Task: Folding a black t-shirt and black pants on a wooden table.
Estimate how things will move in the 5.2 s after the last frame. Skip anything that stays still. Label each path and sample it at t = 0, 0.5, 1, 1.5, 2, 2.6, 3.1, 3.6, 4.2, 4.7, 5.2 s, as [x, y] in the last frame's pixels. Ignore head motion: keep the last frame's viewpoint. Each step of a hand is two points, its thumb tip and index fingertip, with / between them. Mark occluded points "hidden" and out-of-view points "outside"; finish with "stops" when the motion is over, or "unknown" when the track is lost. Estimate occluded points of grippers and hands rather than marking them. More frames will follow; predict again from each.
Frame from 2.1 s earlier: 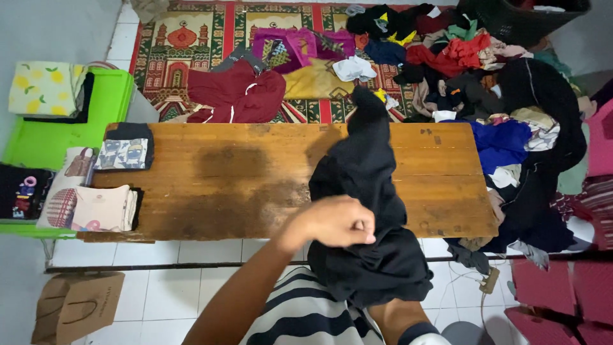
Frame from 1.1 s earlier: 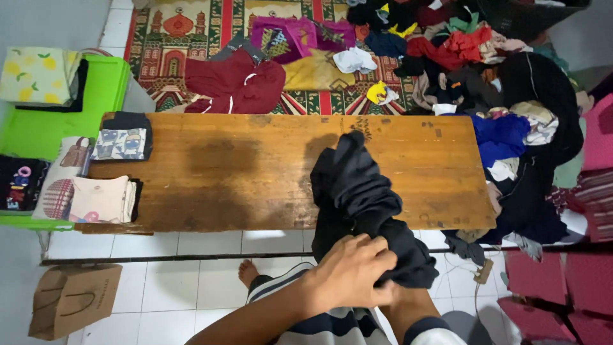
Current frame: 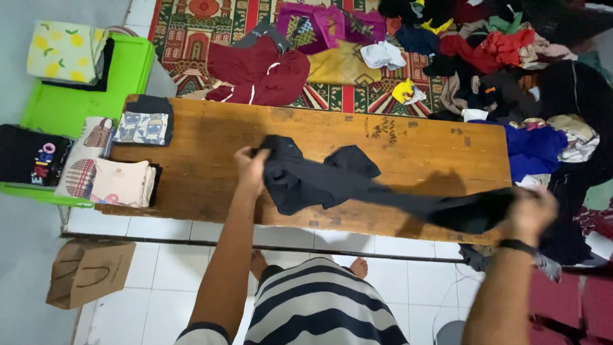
black pants: [340, 184] [343, 182] [330, 188] [314, 199] [333, 192] [413, 214] [434, 166] [399, 198] [397, 231] [390, 214] [386, 200]
left hand: [259, 148]/[249, 147] [315, 193]/[311, 195] [313, 188]/[292, 176] [273, 173]/[267, 152] [331, 155]/[316, 139] [458, 319]/[487, 278] [458, 211]/[429, 172] [445, 280]/[432, 276] [412, 220]/[399, 218] [391, 176]/[373, 172] [398, 308]/[389, 271]
right hand: [518, 187]/[525, 186] [312, 193]/[319, 179] [302, 218]/[298, 211] [309, 241]/[317, 238] [351, 150]/[344, 159] [354, 188]/[373, 162] [360, 182]/[371, 166] [371, 182]/[381, 169] [377, 185]/[383, 177] [361, 158]/[370, 154] [343, 137]/[356, 138]

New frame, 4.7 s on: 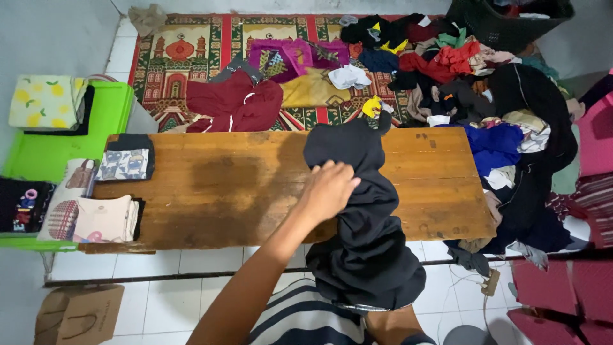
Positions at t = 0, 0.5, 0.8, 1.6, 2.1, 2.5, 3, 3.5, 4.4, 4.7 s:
black pants: [364, 216] [354, 198] [355, 193] [296, 161] [291, 192] [288, 200] [287, 208] [295, 204] [267, 191] [258, 204]
left hand: [360, 181]/[345, 179] [374, 296]/[363, 263] [349, 221]/[352, 209] [146, 155]/[156, 157] [281, 230]/[270, 219] [258, 267]/[260, 251] [275, 273]/[279, 265] [259, 241]/[250, 232] [205, 153]/[208, 137] [242, 145]/[238, 134]
right hand: [332, 166]/[340, 163] [312, 148]/[325, 148] [325, 159]/[334, 162] [535, 152]/[532, 151] [312, 210]/[304, 217] [292, 238]/[293, 236] [317, 210]/[320, 209] [343, 187]/[346, 178] [323, 171]/[323, 160] [264, 180]/[275, 152]

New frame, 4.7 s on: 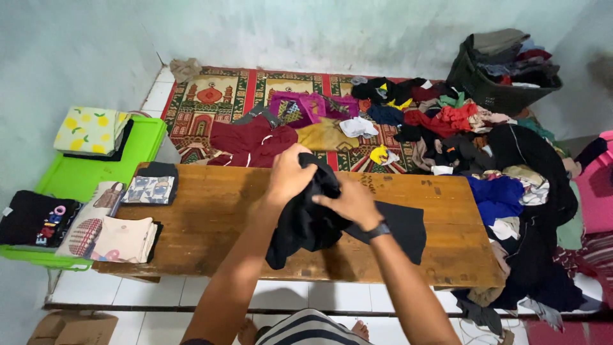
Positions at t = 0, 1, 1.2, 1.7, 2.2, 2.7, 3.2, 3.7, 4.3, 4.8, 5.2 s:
black pants: [316, 218] [307, 148] [268, 136] [201, 59] [302, 199] [327, 206] [333, 210] [344, 213] [342, 214] [340, 203] [333, 168]
left hand: [310, 163]/[306, 154] [158, 139]/[169, 128] [147, 119]/[153, 103] [190, 79]/[177, 64] [393, 245]/[383, 226] [306, 209]/[299, 203] [322, 210]/[311, 212] [330, 215]/[324, 219] [331, 216]/[327, 217] [336, 194]/[332, 202] [316, 154]/[312, 155]
right hand: [322, 197]/[332, 174] [367, 48]/[357, 37] [282, 13]/[277, 9] outside [399, 177]/[400, 181] [395, 226]/[399, 233] [399, 231]/[408, 233] [393, 221]/[398, 223] [409, 233]/[409, 231] [418, 223]/[419, 219] [423, 167]/[443, 141]

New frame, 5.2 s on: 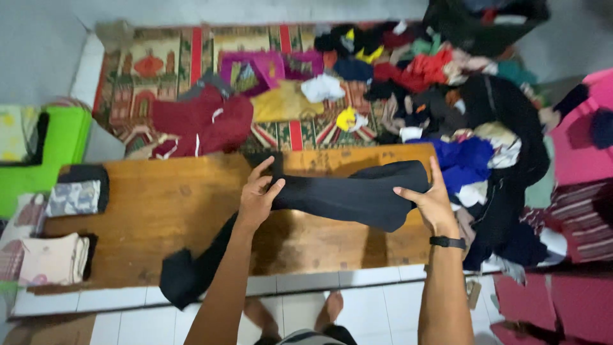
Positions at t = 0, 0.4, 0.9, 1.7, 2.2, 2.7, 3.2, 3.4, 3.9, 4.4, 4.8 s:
black pants: [302, 196] [294, 173] [338, 82] [496, 49] [297, 167] [283, 224] [290, 236] [285, 227] [274, 235] [294, 231] [278, 234]
left hand: [282, 183]/[277, 181] [262, 136]/[254, 127] [291, 81]/[281, 43] [490, 111]/[486, 75] [228, 149]/[219, 112] [169, 224]/[175, 218] [156, 236]/[158, 238] [156, 240]/[139, 247] [303, 263]/[296, 251] [364, 225]/[357, 220] [111, 235]/[123, 228]
right hand: [398, 190]/[418, 158] [438, 126]/[438, 109] outside outside [155, 152]/[124, 100] [326, 271]/[329, 247] [361, 287]/[373, 265] [376, 263]/[387, 250] [424, 239]/[425, 243] [389, 249]/[389, 241] [420, 270]/[439, 252]

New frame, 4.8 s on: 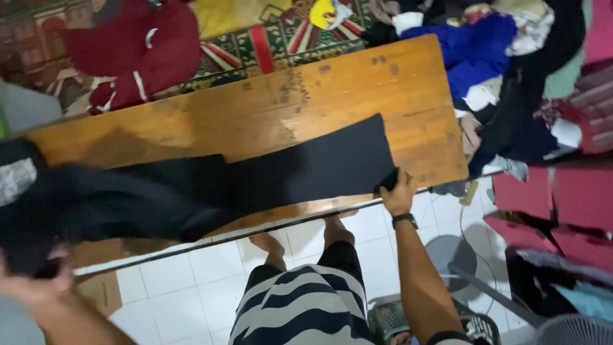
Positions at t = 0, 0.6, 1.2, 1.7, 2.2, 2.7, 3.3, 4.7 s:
black pants: [220, 192] [218, 190] [235, 179] [246, 152] [246, 155] [250, 159] [261, 152] [221, 190]
left hand: [17, 244]/[34, 228] [244, 231]/[234, 214] [263, 182]/[232, 166] [258, 178]/[253, 162] [245, 191]/[244, 186] [284, 165]/[268, 143] [314, 168]/[289, 133] [90, 234]/[88, 245]
right hand: [382, 188]/[401, 168] [421, 173]/[427, 173] [397, 126]/[409, 125] [426, 138]/[429, 137] [436, 150]/[436, 151] [315, 151]/[315, 131] [388, 122]/[403, 100] [201, 216]/[199, 202]

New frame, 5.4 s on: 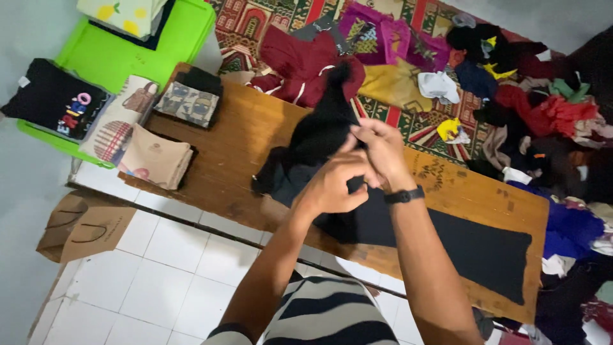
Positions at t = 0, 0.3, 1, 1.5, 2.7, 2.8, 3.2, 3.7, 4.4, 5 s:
black pants: [359, 211] [390, 197] [400, 202] [396, 196] [410, 224] [407, 224] [395, 226] [393, 227] [393, 222] [368, 201]
left hand: [362, 183]/[366, 180] [341, 206]/[336, 187] [342, 221]/[339, 215] [337, 214]/[337, 209] [281, 194]/[264, 189] [278, 196]/[262, 191] [263, 197]/[243, 186] [261, 204]/[252, 197] [291, 220]/[279, 187] [333, 240]/[328, 215]
right hand: [353, 126]/[349, 124] [470, 169]/[471, 163] [564, 243]/[561, 243] [522, 263]/[529, 262] [354, 246]/[353, 253] [349, 248]/[350, 255] [336, 248]/[335, 255] [331, 255]/[332, 262] [358, 252]/[367, 236] [490, 260]/[502, 263]

